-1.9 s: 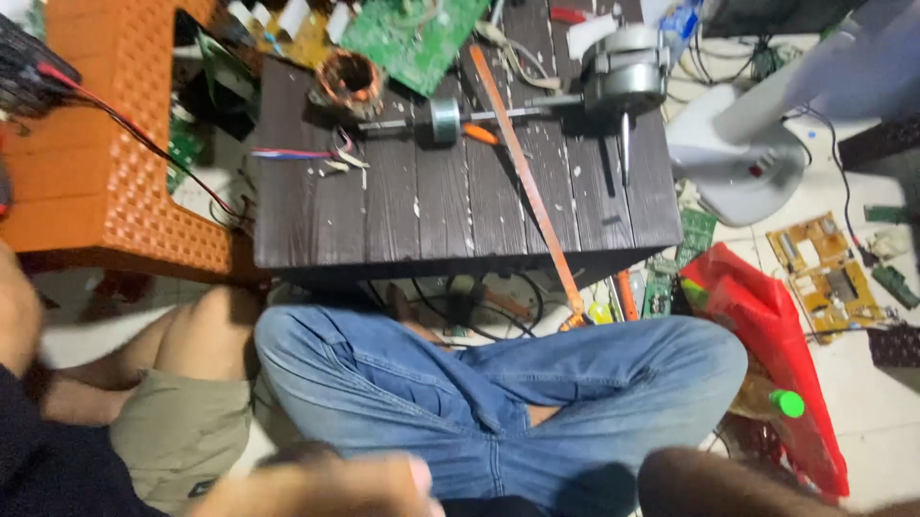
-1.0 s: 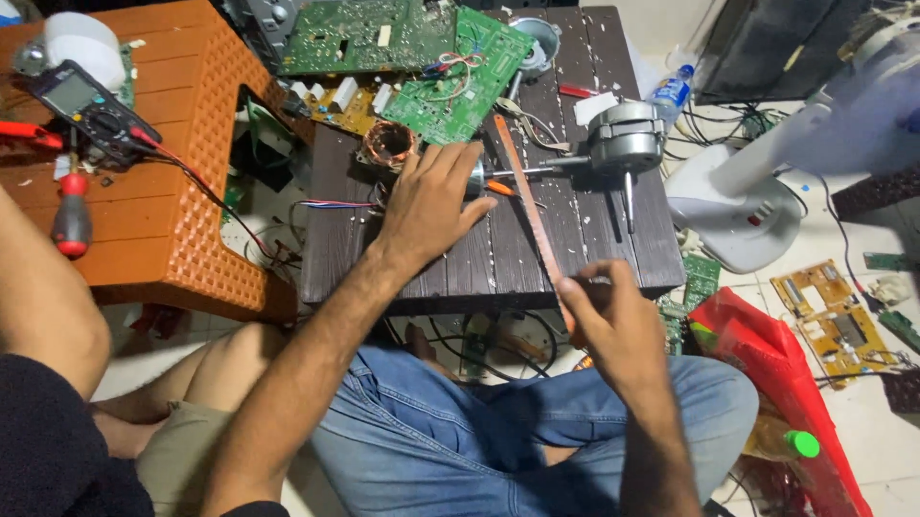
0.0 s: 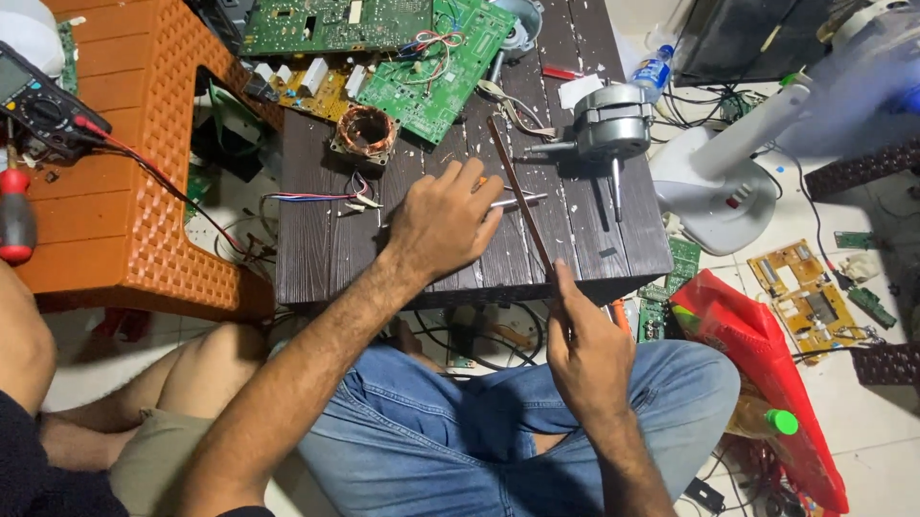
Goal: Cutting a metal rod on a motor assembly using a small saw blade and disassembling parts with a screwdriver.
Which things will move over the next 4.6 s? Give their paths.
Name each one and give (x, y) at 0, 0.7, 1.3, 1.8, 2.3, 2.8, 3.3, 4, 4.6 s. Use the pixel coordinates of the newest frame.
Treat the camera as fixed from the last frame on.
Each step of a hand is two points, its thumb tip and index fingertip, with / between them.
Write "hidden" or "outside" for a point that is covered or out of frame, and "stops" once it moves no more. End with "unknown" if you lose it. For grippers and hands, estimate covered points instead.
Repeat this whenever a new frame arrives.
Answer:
orange hacksaw blade: (526, 213) (537, 224) (534, 234) (516, 197) (521, 226) (522, 211) (519, 211) (536, 253) (518, 200)
motor rotor with metal shaft: (486, 205) (487, 211) (491, 218) (495, 216) (486, 226) (500, 237) (493, 223) stops
left hand: (497, 201)/(488, 189) (500, 227)/(486, 205) (504, 215)/(490, 213) (507, 221)/(497, 224) (507, 224)/(496, 226) (517, 232)/(507, 236) (510, 217)/(500, 218) stops
right hand: (559, 313)/(557, 262) (562, 323)/(559, 271) (565, 325)/(558, 270) (547, 296)/(539, 235) (552, 324)/(547, 249) (551, 303)/(542, 239) (547, 312)/(546, 252) (567, 357)/(567, 296) (534, 278)/(535, 221)

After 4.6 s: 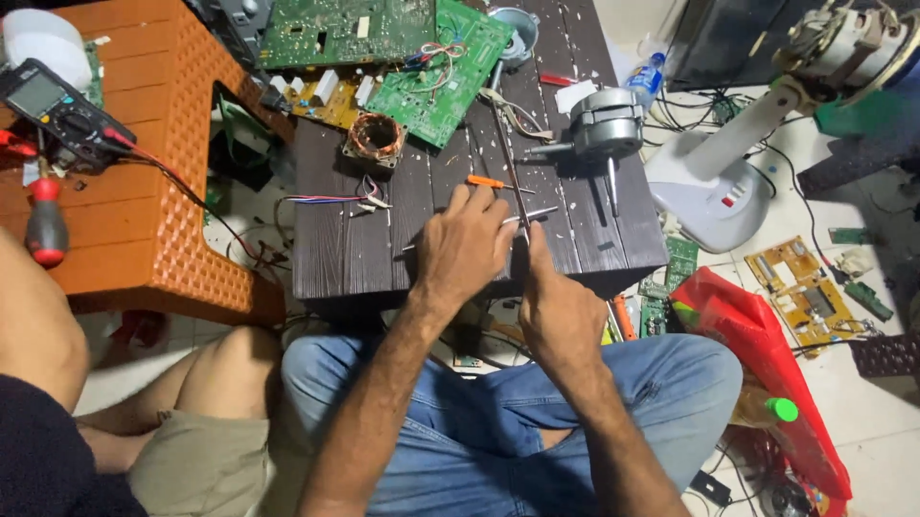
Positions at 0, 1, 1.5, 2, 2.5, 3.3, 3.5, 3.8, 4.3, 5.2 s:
orange hacksaw blade: (519, 198) (551, 104) (553, 101) (551, 108) (556, 134) (559, 129) (562, 147) (558, 141) (558, 121) (556, 99)
motor rotor with metal shaft: (494, 224) (531, 143) (532, 160) (533, 161) (535, 157) stops
left hand: (511, 220)/(500, 218) (549, 140)/(529, 141) (543, 158)/(533, 154) (538, 160)/(531, 157) (537, 156)/(530, 161) (542, 156)/(533, 156) stops
right hand: (536, 278)/(535, 223) (572, 199)/(569, 142) (575, 200)/(576, 144) (579, 201)/(574, 143) (583, 235)/(578, 173) (582, 215)/(579, 154) (583, 241)/(577, 176) (586, 235)/(583, 169) (587, 222)/(576, 152) (578, 200)/(572, 132)

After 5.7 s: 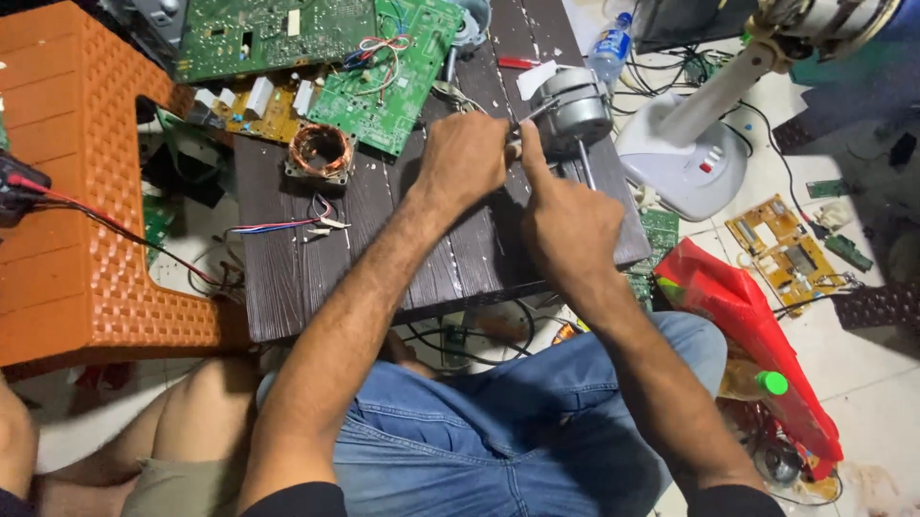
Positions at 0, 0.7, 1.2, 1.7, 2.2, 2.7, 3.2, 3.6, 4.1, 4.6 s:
orange hacksaw blade: (507, 95) (519, 109) (841, 331) (788, 456) (571, 431) (687, 264) (550, 170) (543, 175) (528, 151) (523, 133)
left hand: (497, 147)/(496, 150) (513, 150)/(498, 146) (517, 145)/(502, 144) (513, 141)/(500, 138) (515, 153)/(511, 125) (506, 161)/(492, 146) (519, 162)/(498, 156) (519, 156)/(493, 161) stops
right hand: (547, 202)/(529, 129) (565, 222)/(554, 155) (803, 358)/(807, 309) (795, 451)/(762, 443) (559, 480)/(539, 463) (648, 388)/(629, 354) (581, 265)/(575, 213) (582, 270)/(570, 218) (568, 247)/(552, 186) (563, 233)/(550, 170)

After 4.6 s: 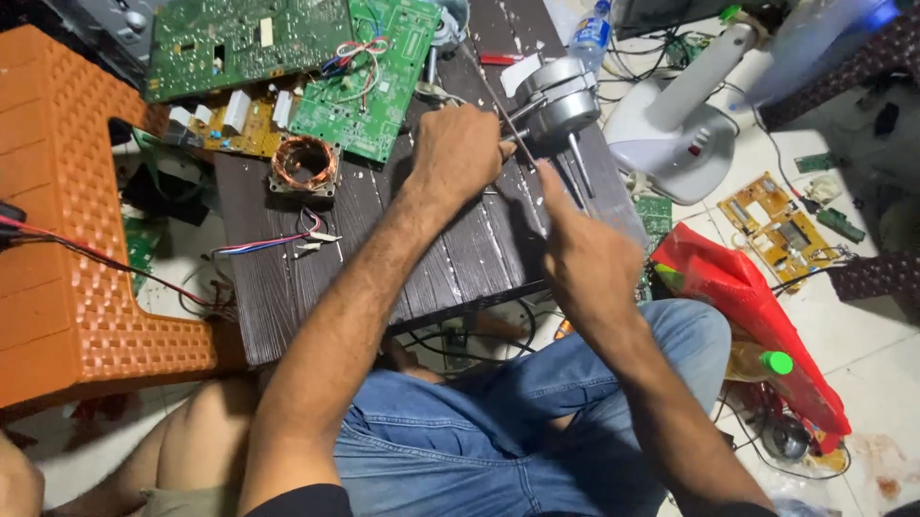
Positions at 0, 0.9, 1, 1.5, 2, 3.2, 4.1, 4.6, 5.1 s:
orange hacksaw blade: (510, 126) (492, 90) (493, 102) (492, 75) (480, 76) (513, 136) (521, 124) (525, 117) (522, 110)
left hand: (509, 146)/(480, 148) (497, 137)/(479, 150) (498, 142)/(480, 149) (499, 143)/(478, 142) (497, 144)/(476, 144) (506, 144)/(475, 139) (491, 143)/(460, 145) (495, 159)/(466, 151) (497, 163)/(468, 164)
right hand: (559, 228)/(542, 163) (540, 193)/(518, 127) (551, 214)/(528, 145) (534, 185)/(519, 113) (525, 179)/(509, 112) (559, 231)/(541, 163) (513, 222)/(521, 139) (530, 204)/(544, 147) (544, 203)/(549, 144)

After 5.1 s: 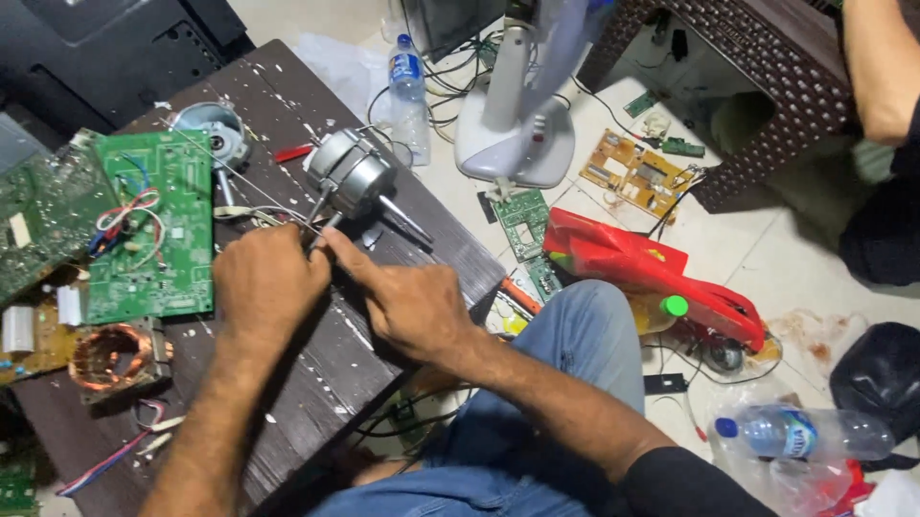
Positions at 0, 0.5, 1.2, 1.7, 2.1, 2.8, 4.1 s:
orange hacksaw blade: (287, 210) (283, 205) (275, 205) (294, 223) (258, 187) (299, 222) (264, 211)
motor rotor with metal shaft: (309, 250) (320, 238) (314, 232) (312, 230) (316, 230) (314, 222) (309, 221)
left hand: (316, 250)/(291, 261) (324, 239)/(309, 247) (316, 236)/(312, 241) (319, 228)/(312, 243) (313, 231)/(305, 237) (325, 218)/(304, 229) (323, 219)/(299, 231)
right hand: (361, 279)/(331, 229) (376, 280)/(331, 229) (362, 271)/(326, 227) (386, 279)/(336, 242) (340, 248)/(293, 200) (391, 289)/(341, 249) (360, 272)/(304, 222)

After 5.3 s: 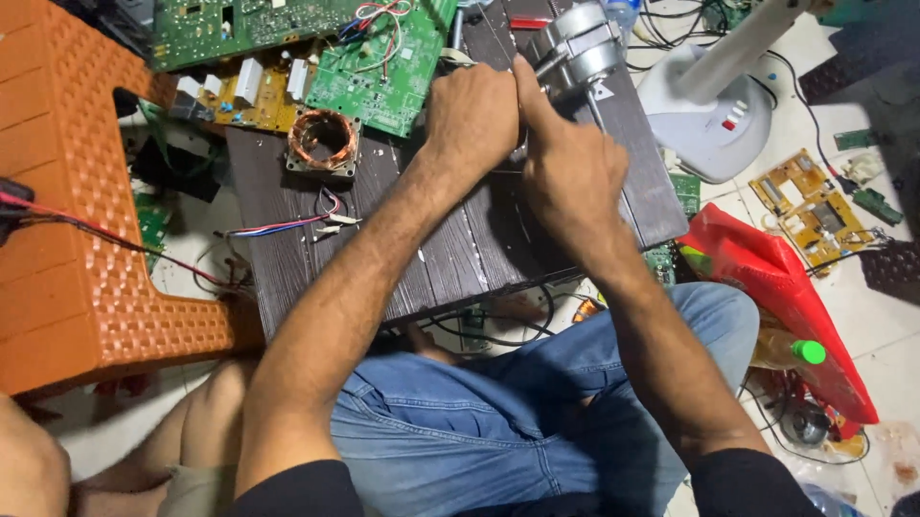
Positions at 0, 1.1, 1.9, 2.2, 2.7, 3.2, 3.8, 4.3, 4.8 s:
orange hacksaw blade: (499, 43) (511, 94) (496, 36) (523, 90) (519, 79) (521, 27) (799, 272) hidden hidden
motor rotor with metal shaft: (506, 106) (507, 115) (508, 111) (513, 115) (513, 111) (509, 108) (499, 124) (502, 116) hidden
left hand: (509, 108)/(491, 112) (515, 107)/(493, 131) (520, 110)/(502, 124) (529, 112)/(499, 120) (534, 114)/(496, 117) (524, 115)/(499, 116) (525, 123)/(489, 119) (529, 111)/(505, 109) (536, 106)/(510, 116)
right hand: (540, 142)/(524, 75) (554, 197)/(542, 110) (544, 151)/(525, 76) (567, 183)/(552, 124) (568, 188)/(550, 124) (559, 131)/(570, 39) (791, 504)/(666, 356) unknown

